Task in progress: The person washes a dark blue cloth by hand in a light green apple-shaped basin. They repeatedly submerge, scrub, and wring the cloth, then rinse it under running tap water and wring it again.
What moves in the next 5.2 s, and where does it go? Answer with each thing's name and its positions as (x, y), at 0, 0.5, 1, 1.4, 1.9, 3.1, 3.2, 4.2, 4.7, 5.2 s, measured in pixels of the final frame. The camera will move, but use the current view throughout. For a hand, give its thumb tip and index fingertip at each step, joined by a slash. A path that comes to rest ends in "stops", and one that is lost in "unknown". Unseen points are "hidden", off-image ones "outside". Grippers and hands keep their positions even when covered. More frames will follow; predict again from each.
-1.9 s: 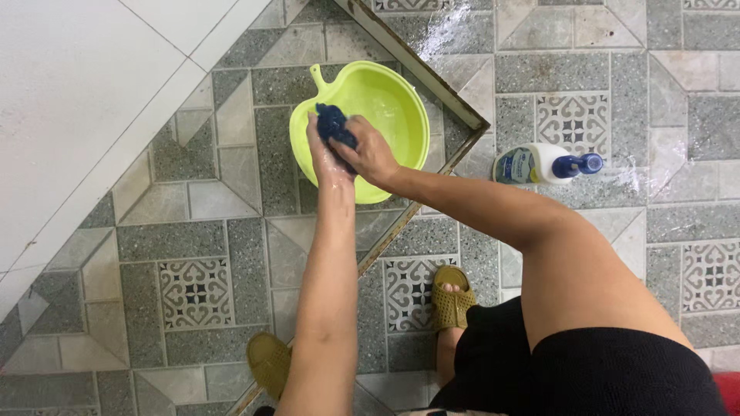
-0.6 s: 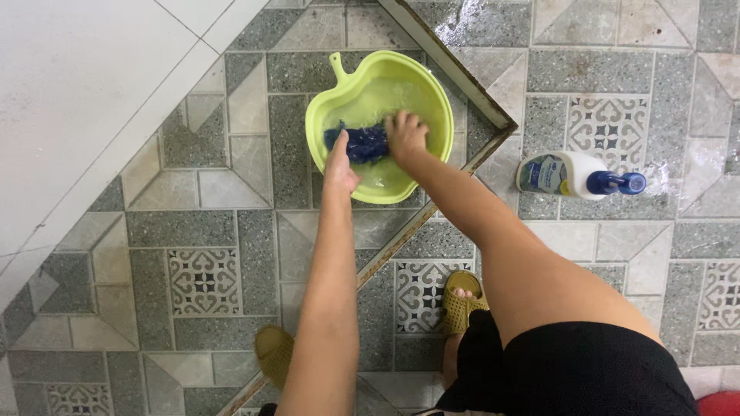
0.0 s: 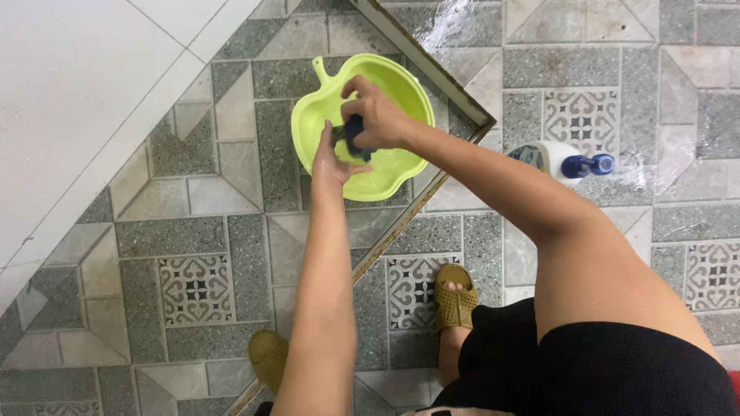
dark blue cloth: (353, 136) (340, 126) (362, 129) (365, 117) (353, 136) (356, 129) (355, 134) (352, 137) (347, 147) (357, 139)
left hand: (327, 124)/(342, 127) (306, 113)/(336, 114) (326, 116)/(341, 112) (326, 132)/(315, 122) (345, 163)/(346, 141) (325, 117)/(340, 118) (324, 119)/(339, 120) (328, 134)/(336, 137) (326, 138)/(350, 133) (339, 124)/(351, 114)
right hand: (358, 139)/(350, 124) (335, 148)/(346, 135) (362, 74)/(373, 87) (392, 104)/(394, 97) (386, 147)/(386, 130) (353, 99)/(365, 103) (352, 97)/(364, 101) (368, 157)/(362, 147) (330, 193)/(332, 176) (350, 99)/(360, 110)

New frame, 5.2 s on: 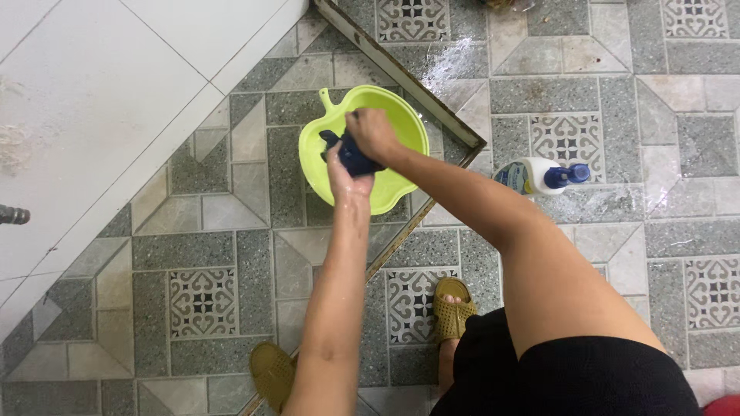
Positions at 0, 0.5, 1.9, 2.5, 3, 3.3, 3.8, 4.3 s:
dark blue cloth: (355, 154) (360, 151) (338, 135) (361, 154) (350, 164) (355, 154) (345, 173) (344, 147)
left hand: (338, 140)/(350, 131) (337, 153)/(332, 149) (315, 138)/(340, 131) (319, 154)/(338, 141) (327, 163)/(334, 158) (327, 160)/(332, 157) (326, 144)/(342, 137) (324, 133)/(338, 128)
right hand: (348, 118)/(358, 128) (377, 135)/(379, 123) (335, 165)/(345, 154) (369, 126)/(379, 129) (377, 180)/(365, 172) (373, 186)/(368, 172) (351, 190)/(341, 168) (340, 149)/(352, 143)

